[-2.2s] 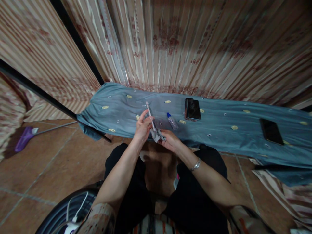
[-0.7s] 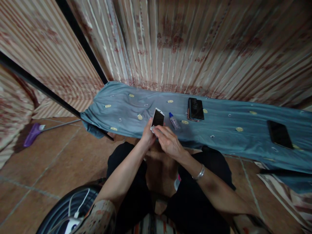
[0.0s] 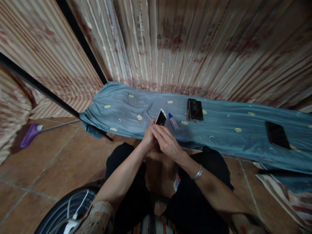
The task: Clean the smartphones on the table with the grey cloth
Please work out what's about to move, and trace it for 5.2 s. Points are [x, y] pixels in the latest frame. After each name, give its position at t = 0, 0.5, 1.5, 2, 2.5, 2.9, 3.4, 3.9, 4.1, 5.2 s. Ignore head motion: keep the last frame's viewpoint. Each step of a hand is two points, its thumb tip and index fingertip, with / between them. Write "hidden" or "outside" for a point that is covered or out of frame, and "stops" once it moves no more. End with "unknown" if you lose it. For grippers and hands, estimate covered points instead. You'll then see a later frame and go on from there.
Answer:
white smartphone: [160, 120] [163, 129] [160, 123] [157, 119] [157, 120] [161, 123] [164, 127] [159, 122] [158, 121] [156, 119]
small grey cloth: [152, 127] [163, 116] [156, 121] [151, 128] [159, 122] [164, 118] [168, 113] [166, 117] [163, 119] [149, 129]
left hand: [154, 119]/[159, 122] [162, 120]/[166, 120] [155, 118]/[158, 120] [151, 117]/[160, 116] [151, 117]/[157, 117] [156, 119]/[163, 119] [162, 121]/[165, 122] [154, 118]/[161, 116] [153, 117]/[158, 116] [150, 116]/[157, 118]
right hand: [158, 137]/[149, 127] [167, 125]/[159, 115] [162, 130]/[152, 121] [158, 138]/[148, 130] [165, 131]/[156, 122] [167, 127]/[159, 118] [172, 124]/[164, 112] [170, 126]/[163, 115] [167, 128]/[159, 119] [157, 141]/[147, 130]

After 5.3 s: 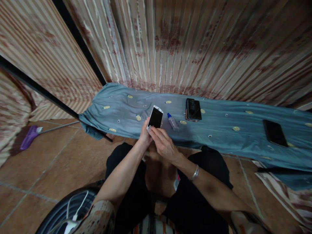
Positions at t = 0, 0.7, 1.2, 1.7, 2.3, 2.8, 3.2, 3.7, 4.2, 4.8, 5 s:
white smartphone: [156, 120] [159, 124] [160, 126] [157, 122] [156, 120] [152, 118] [157, 120] [161, 122] [161, 123] [163, 127] [164, 127]
small grey cloth: [149, 129] [157, 120] [162, 117] [163, 119] [153, 123] [155, 129] [165, 123] [168, 121] [166, 123] [169, 119] [172, 116]
left hand: [149, 118]/[156, 119] [155, 120]/[160, 120] [157, 121]/[162, 121] [153, 119]/[159, 119] [149, 118]/[154, 120] [146, 115]/[153, 115] [152, 117]/[154, 118] [157, 118]/[158, 117] [167, 129]/[160, 120] [168, 136]/[163, 122] [169, 137]/[163, 121]
right hand: [155, 140]/[146, 129] [160, 127]/[153, 118] [166, 123]/[158, 113] [166, 126]/[159, 114] [158, 133]/[149, 124] [159, 134]/[151, 126] [164, 123]/[162, 119] [166, 120]/[166, 119] [165, 121]/[165, 119] [168, 117]/[166, 117] [172, 114]/[170, 114]

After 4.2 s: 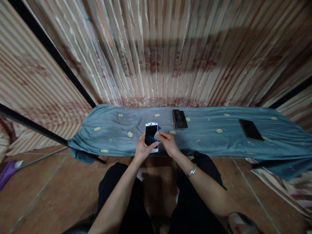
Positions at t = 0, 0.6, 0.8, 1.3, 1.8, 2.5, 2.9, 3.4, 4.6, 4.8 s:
white smartphone: [152, 136] [155, 140] [156, 140] [160, 142] [160, 142] [157, 140] [151, 136] [152, 138] [153, 140] [157, 143]
small grey cloth: [157, 136] [159, 132] [161, 129] [163, 130] [164, 129] [159, 131] [156, 141] [154, 142] [153, 137] [154, 133]
left hand: [158, 142]/[151, 134] [161, 148]/[154, 135] [161, 149]/[154, 134] [160, 153]/[155, 134] [166, 154]/[159, 135] [165, 148]/[159, 138] [162, 144]/[153, 137] [155, 136]/[153, 137] [151, 133]/[157, 133] [155, 136]/[160, 135]
right hand: [155, 134]/[155, 133] [158, 131]/[156, 130] [160, 128]/[159, 128] [161, 130]/[162, 129] [159, 127]/[161, 129] [157, 131]/[156, 130] [152, 142]/[152, 140] [152, 142]/[150, 142] [156, 142]/[148, 136] [159, 139]/[150, 131]

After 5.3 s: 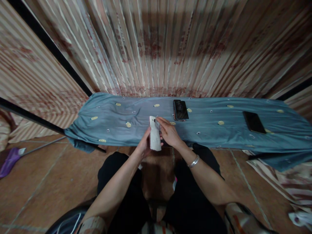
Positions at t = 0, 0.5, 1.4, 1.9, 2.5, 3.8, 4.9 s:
white smartphone: [155, 133] [152, 131] [155, 133] [144, 127] [141, 125] [154, 130] [154, 130]
small grey cloth: [157, 124] [155, 127] [152, 124] [149, 135] [151, 135] [159, 126] [158, 123]
left hand: [150, 127]/[159, 130] [149, 125]/[155, 126] [154, 126]/[157, 129] [142, 121]/[145, 126] [134, 119]/[144, 119] [147, 127]/[157, 124] [148, 126]/[157, 124]
right hand: [160, 126]/[153, 119] [157, 129]/[150, 124] [157, 130]/[148, 122] [153, 138]/[142, 134] [153, 138]/[144, 135] [161, 125]/[156, 119] [161, 129]/[155, 119]

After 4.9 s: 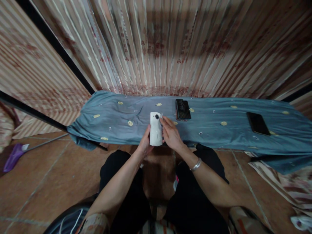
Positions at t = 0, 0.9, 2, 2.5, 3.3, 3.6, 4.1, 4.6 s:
white smartphone: [156, 129] [153, 128] [147, 126] [147, 125] [158, 129] [155, 126] [161, 131] [162, 132]
small grey cloth: [160, 122] [150, 125] [150, 134] [155, 132] [160, 123] [152, 127] [156, 120] [162, 118]
left hand: [150, 125]/[159, 123] [147, 124]/[155, 121] [139, 123]/[152, 120] [140, 123]/[152, 120] [152, 125]/[160, 122] [150, 125]/[158, 123] [155, 127]/[163, 123] [156, 127]/[163, 123]
right hand: [163, 128]/[157, 118] [156, 135]/[146, 127] [152, 139]/[146, 136] [158, 136]/[151, 132] [163, 128]/[157, 121] [157, 135]/[149, 128] [160, 130]/[152, 123] [166, 126]/[159, 116]

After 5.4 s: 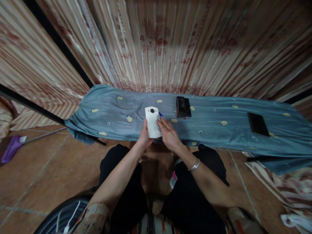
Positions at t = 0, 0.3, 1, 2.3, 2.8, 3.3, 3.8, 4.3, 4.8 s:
white smartphone: [153, 122] [150, 120] [149, 121] [158, 127] [160, 127] [162, 128] [161, 126] [156, 123] [151, 122]
small grey cloth: [158, 122] [157, 125] [154, 131] [156, 117] [160, 114] [165, 115] [167, 118] [159, 124] [155, 133]
left hand: [146, 119]/[156, 116] [142, 118]/[153, 115] [137, 118]/[156, 118] [152, 122]/[161, 118] [156, 122]/[165, 125] [156, 122]/[166, 126] [154, 122]/[165, 124] [149, 120]/[159, 117] [142, 117]/[154, 116]
right hand: [161, 130]/[155, 120] [161, 133]/[153, 124] [155, 135]/[148, 131] [158, 124]/[151, 119] [164, 120]/[157, 112] [169, 118]/[162, 111] [169, 117]/[163, 114] [161, 124]/[157, 121] [154, 133]/[151, 130]

